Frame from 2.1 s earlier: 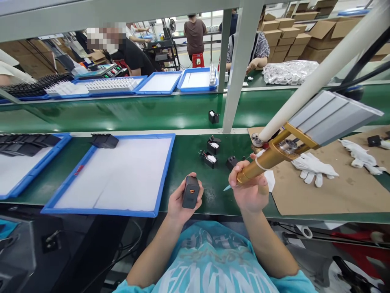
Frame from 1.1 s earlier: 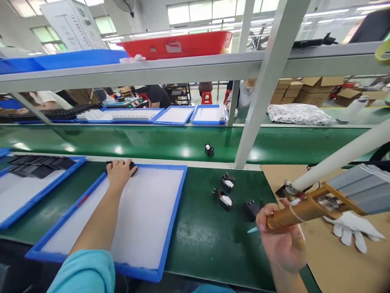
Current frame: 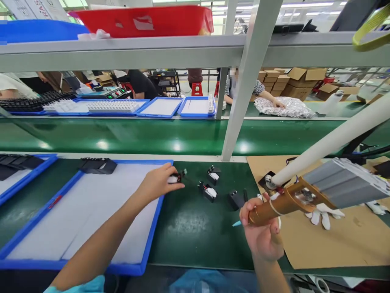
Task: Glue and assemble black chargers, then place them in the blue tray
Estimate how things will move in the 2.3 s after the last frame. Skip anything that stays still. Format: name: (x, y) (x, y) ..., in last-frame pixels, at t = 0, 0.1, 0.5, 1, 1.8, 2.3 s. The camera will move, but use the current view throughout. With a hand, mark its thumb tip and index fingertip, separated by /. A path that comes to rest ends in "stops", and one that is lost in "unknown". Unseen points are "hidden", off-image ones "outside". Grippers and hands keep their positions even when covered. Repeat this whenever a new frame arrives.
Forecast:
gold pneumatic glue dispenser: (302, 196) (301, 197) (304, 198) (298, 197) (286, 203) (289, 205)
black charger: (175, 178) (183, 213) (198, 259) (204, 271) (199, 264) (198, 263)
left hand: (184, 184)/(177, 178) (188, 214)/(181, 205) (198, 254)/(198, 220) (204, 265)/(210, 241) (204, 251)/(199, 232) (205, 254)/(200, 240)
right hand: (276, 222)/(260, 205) (276, 224)/(263, 201) (275, 233)/(262, 208) (268, 234)/(260, 208) (254, 244)/(233, 204) (255, 240)/(238, 209)

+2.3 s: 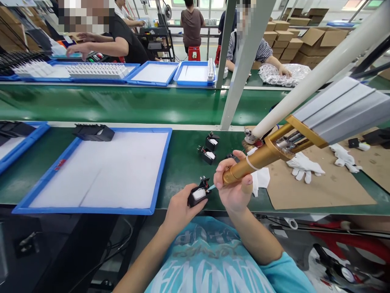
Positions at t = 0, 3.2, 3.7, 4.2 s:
gold pneumatic glue dispenser: (284, 144) hidden (278, 138) (301, 142)
black charger: (199, 194) hidden hidden (230, 186)

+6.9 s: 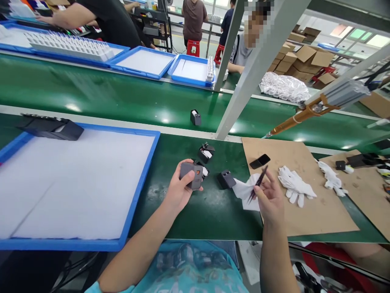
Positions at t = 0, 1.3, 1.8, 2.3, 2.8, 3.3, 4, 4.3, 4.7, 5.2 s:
black charger: (191, 176) (131, 211) (119, 207) (116, 209) (124, 214) (192, 213) (193, 225) (192, 225) (191, 226) (189, 225)
black charger: (196, 118) (196, 118) (154, 114) (173, 156) (183, 168) stops
black tweezers: (258, 184) hidden hidden hidden (248, 177) (261, 177) (249, 240) (247, 242) (248, 246) (246, 252)
left hand: (195, 171)/(192, 163) (133, 201)/(132, 189) (121, 198)/(121, 189) (121, 201)/(120, 190) (128, 204)/(123, 192) (188, 199)/(194, 195) (187, 210)/(195, 200) (186, 210)/(193, 200) (185, 213)/(191, 199) (185, 216)/(187, 200)
right hand: (255, 185)/(260, 173) (224, 168)/(222, 158) (149, 115)/(153, 110) (168, 161)/(169, 150) (254, 184)/(251, 183) (261, 180)/(260, 179) (231, 234)/(239, 232) (229, 234)/(234, 235) (229, 236)/(232, 239) (228, 243)/(228, 247)

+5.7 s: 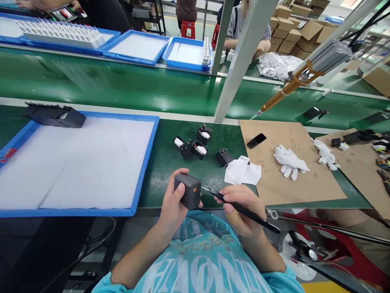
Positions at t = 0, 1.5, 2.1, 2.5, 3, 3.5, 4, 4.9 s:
black charger: (188, 191) (194, 196) (195, 198) (194, 198) (197, 196) (195, 194) (194, 194) (190, 189)
black tweezers: (239, 208) (228, 217) (227, 216) (229, 215) (237, 211) (235, 214) (232, 209) (230, 208)
left hand: (182, 182)/(185, 171) (182, 188)/(188, 178) (183, 189)/(189, 178) (184, 188)/(193, 177) (189, 182)/(199, 176) (185, 181)/(194, 174) (185, 183)/(193, 175) (181, 181)/(186, 172)
right hand: (224, 204)/(223, 199) (220, 224)/(218, 202) (222, 223)/(218, 201) (223, 220)/(217, 200) (234, 219)/(227, 200) (228, 217)/(219, 202) (226, 212)/(219, 198) (220, 207)/(216, 196)

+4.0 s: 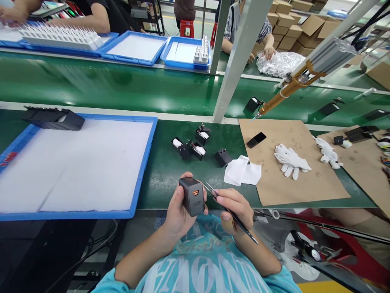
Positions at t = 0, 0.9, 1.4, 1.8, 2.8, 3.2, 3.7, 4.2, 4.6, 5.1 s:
black charger: (192, 196) (188, 192) (190, 193) (189, 195) (192, 196) (190, 193) (177, 192) (165, 190) (117, 132) (111, 132)
black charger: (253, 104) (253, 104) (253, 104) (253, 104) (253, 104) (253, 104) (253, 104) (253, 104) (253, 104) (150, 94)
black tweezers: (230, 212) (228, 211) (227, 210) (228, 211) (220, 184) (222, 184) (238, 174) (235, 175) stops
left hand: (182, 186)/(191, 176) (179, 183)/(184, 174) (181, 184)/(186, 175) (180, 184)/(187, 176) (184, 185)/(192, 178) (183, 181)/(190, 175) (171, 179)/(182, 174) (160, 185)/(165, 172) (124, 134)/(120, 127) (108, 124)/(109, 124)
right hand: (224, 215)/(217, 200) (219, 209)/(214, 198) (219, 209)/(212, 198) (219, 209)/(213, 199) (209, 179)/(206, 183) (211, 183)/(206, 181) (242, 173)/(235, 166) (245, 170)/(243, 161) (197, 118)/(191, 113) (155, 101)/(156, 96)

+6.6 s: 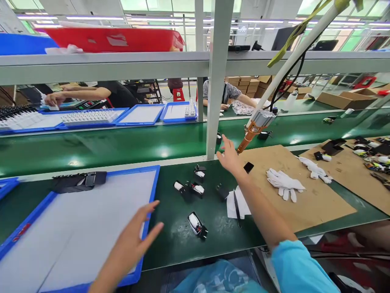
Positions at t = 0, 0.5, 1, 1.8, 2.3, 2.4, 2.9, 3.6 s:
gold pneumatic glue dispenser: (252, 130) (252, 130) (252, 130) (252, 130) (254, 127) (251, 127) (223, 146) (212, 178)
black charger: (196, 225) (196, 228) (194, 224) (190, 233) (188, 233) (188, 234) (179, 229) (172, 231)
black charger: (219, 139) (223, 142) (228, 144) (203, 204) (203, 204) (203, 204) (203, 204) hidden
left hand: (158, 219)/(155, 201) (200, 237)/(191, 212) (194, 229)/(191, 211) (193, 237)/(197, 218) (192, 235)/(190, 219) (193, 234)/(191, 221) (185, 233)/(178, 221) (180, 231)/(174, 219)
right hand: (219, 153)/(221, 137) (209, 139)/(211, 137) (226, 150)/(228, 143) (246, 174)/(251, 163) (240, 147)/(249, 131) (237, 146)/(242, 134) (206, 163)/(201, 156) (209, 197)/(197, 185)

